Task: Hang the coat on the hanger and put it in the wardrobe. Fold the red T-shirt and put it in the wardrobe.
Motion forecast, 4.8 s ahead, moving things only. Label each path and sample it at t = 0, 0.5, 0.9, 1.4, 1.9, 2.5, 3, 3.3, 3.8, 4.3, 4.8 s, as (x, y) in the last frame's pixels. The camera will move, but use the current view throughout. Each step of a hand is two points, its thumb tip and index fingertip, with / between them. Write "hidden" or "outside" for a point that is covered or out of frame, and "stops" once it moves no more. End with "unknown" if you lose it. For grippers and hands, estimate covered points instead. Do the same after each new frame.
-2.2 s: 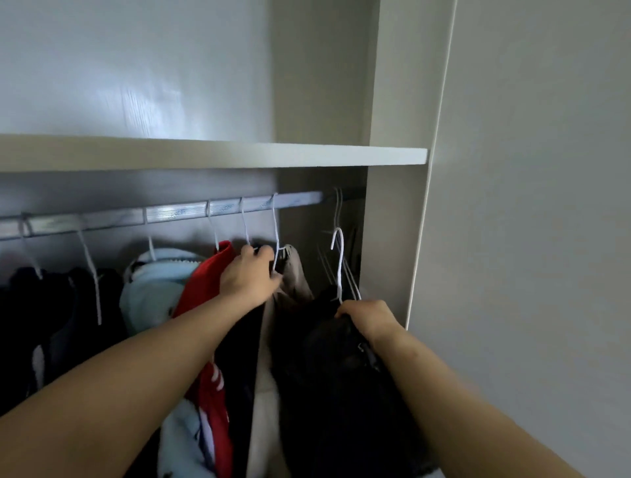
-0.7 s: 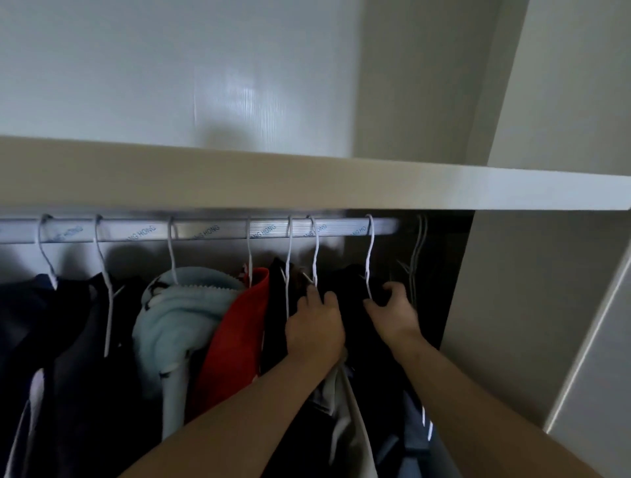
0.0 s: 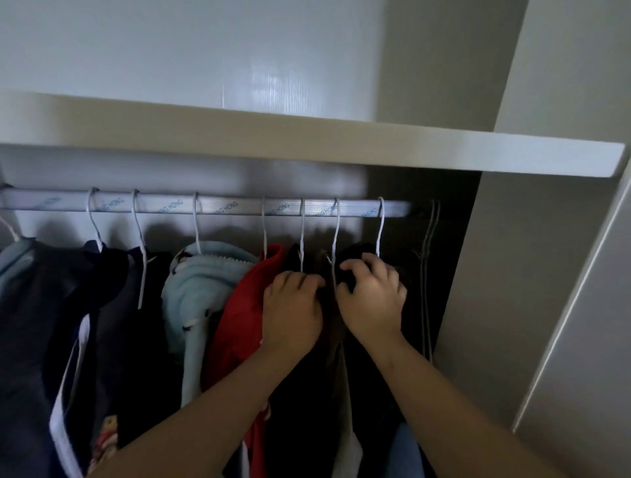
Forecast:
left hand: (312, 294)/(320, 282) (236, 332)/(250, 322) outside unknown
right hand: (340, 281)/(341, 257) (273, 330)/(271, 313) outside unknown

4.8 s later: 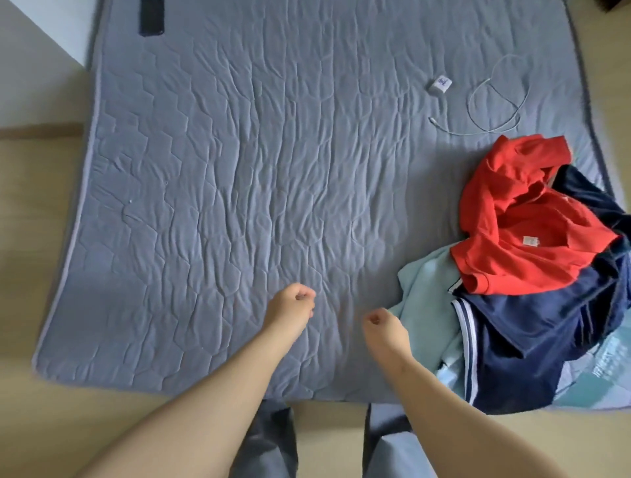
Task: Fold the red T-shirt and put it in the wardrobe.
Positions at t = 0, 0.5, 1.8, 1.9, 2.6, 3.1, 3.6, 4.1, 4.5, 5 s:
red polo T-shirt: (525, 219) (531, 215) (337, 269) (342, 270) (347, 274) (327, 262) (325, 240) (180, 197) (131, 200) (187, 253)
left hand: (305, 297)/(317, 295) (400, 306)/(411, 309) (241, 320)/(247, 315) (267, 315)/(276, 312) (299, 300)/(297, 298) (273, 275)/(273, 264) (219, 160)/(231, 143) outside unknown
right hand: (370, 320)/(362, 322) (473, 290)/(481, 256) (310, 319)/(309, 319) (335, 319)/(334, 319) (365, 299)/(368, 296) (340, 253)/(329, 231) (338, 183)/(291, 144) outside unknown

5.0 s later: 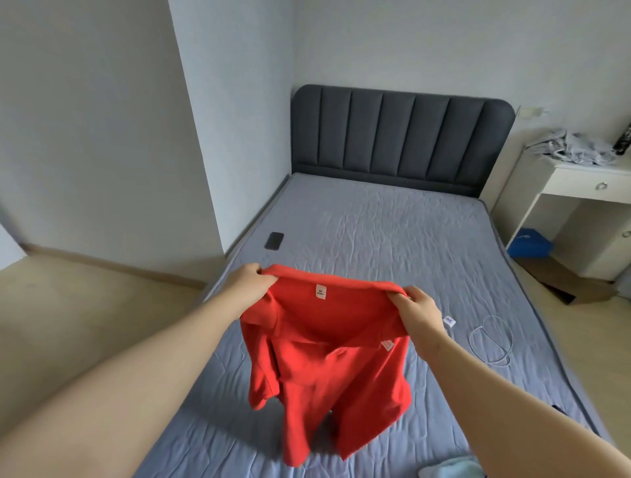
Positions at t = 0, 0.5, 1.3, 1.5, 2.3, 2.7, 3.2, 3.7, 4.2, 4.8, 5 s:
red polo T-shirt: (325, 360) (316, 371) (306, 380) (304, 404) (310, 394) (314, 410) (312, 409) (313, 405) (316, 396) (315, 407) (317, 401)
left hand: (276, 273)/(267, 282) (246, 324)/(265, 291) (255, 266)/(267, 273) (269, 281)/(260, 305) (285, 317)/(288, 315) (301, 404)/(298, 390) outside (248, 477)/(251, 473) (250, 457)/(252, 446) (237, 462)/(244, 450) (265, 462)/(274, 450)
right hand: (389, 290)/(387, 300) (396, 323)/(378, 306) (367, 290)/(371, 300) (381, 300)/(381, 315) (361, 332)/(362, 329) (338, 418)/(348, 403) outside outside outside outside outside

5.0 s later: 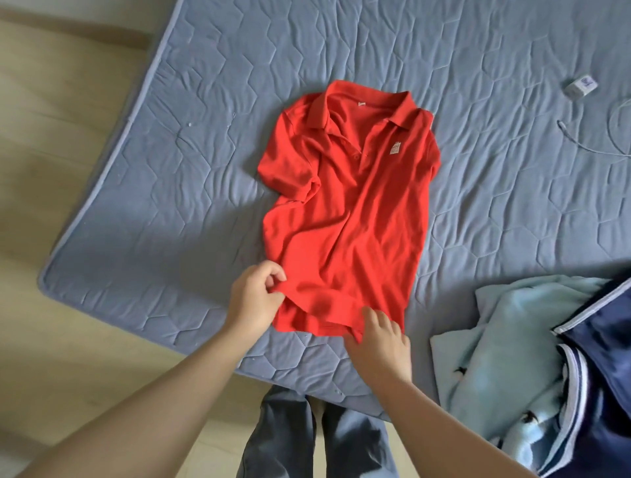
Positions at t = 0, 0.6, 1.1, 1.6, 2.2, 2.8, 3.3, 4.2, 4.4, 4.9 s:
red polo T-shirt: (347, 217) (338, 216) (341, 224) (344, 220) (345, 244) (344, 261) (342, 255) (336, 233) (340, 238) (335, 239)
left hand: (270, 293)/(281, 280) (192, 294)/(193, 268) (212, 318)/(218, 308) (233, 318)/(223, 323) (199, 341)/(206, 334) (247, 338)/(242, 335) (264, 220)/(265, 225) (251, 162)/(253, 163) (261, 166)/(258, 169) (251, 154)/(226, 122)
right hand: (346, 326)/(362, 306) (385, 322)/(386, 312) (442, 378)/(444, 363) (436, 375)/(432, 360) (438, 392)/(428, 394) (405, 371)/(400, 359) (355, 270)/(354, 266) (325, 245)/(327, 240) (325, 251)/(326, 248) (351, 252)/(351, 248)

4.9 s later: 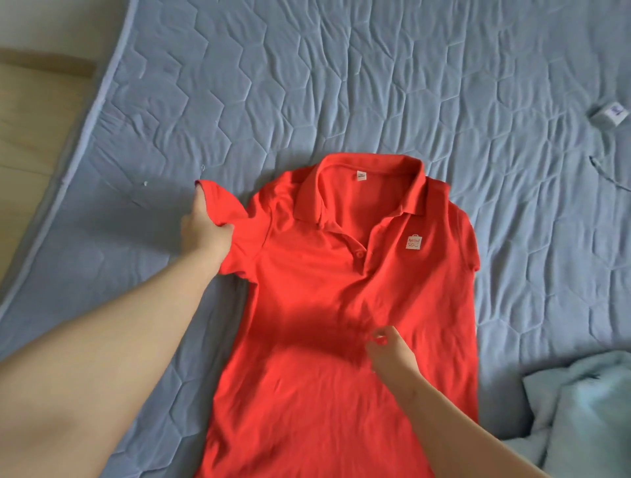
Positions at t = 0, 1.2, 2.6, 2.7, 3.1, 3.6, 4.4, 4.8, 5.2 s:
red polo T-shirt: (345, 325) (367, 318) (372, 323) (382, 327) (405, 332) (424, 342) (373, 340) (379, 351) (384, 353)
left hand: (229, 223)/(194, 184) (342, 263)/(319, 229) (388, 241)/(397, 233) (403, 221)/(412, 215) (482, 195)/(496, 195) (559, 230)/(543, 237) (405, 291)/(410, 266) (450, 265)/(468, 245) (457, 263)/(436, 265)
right hand: (368, 342)/(367, 336) (455, 250)/(458, 256) (436, 289)/(438, 270) (454, 286)/(451, 275) (530, 292)/(530, 284) (503, 303)/(511, 303) (447, 330)/(459, 314) (444, 356)/(453, 337) (449, 378)/(448, 371)

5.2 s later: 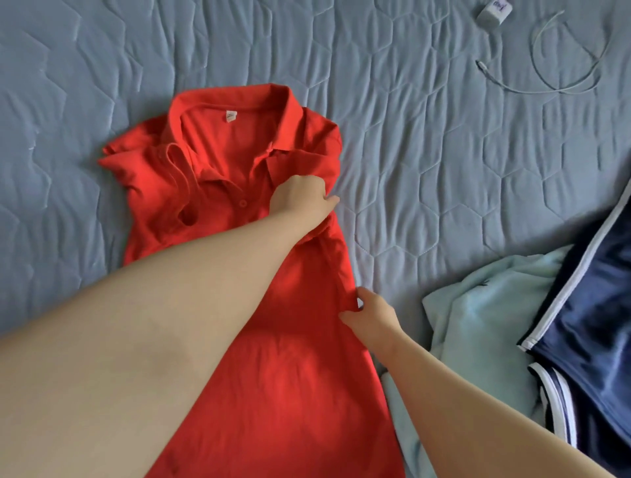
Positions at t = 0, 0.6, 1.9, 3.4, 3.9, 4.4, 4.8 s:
red polo T-shirt: (271, 301) (166, 286) (173, 292) outside (94, 420) (121, 307) (167, 281)
left hand: (336, 192)/(320, 199) (122, 174)/(119, 154) (115, 427)/(113, 430) outside outside (64, 242)/(42, 194) (109, 255)/(106, 260)
right hand: (343, 312)/(341, 306) (132, 338)/(150, 270) (157, 456)/(158, 444) outside (179, 459)/(175, 475) (179, 244)/(179, 245) (192, 250)/(222, 235)

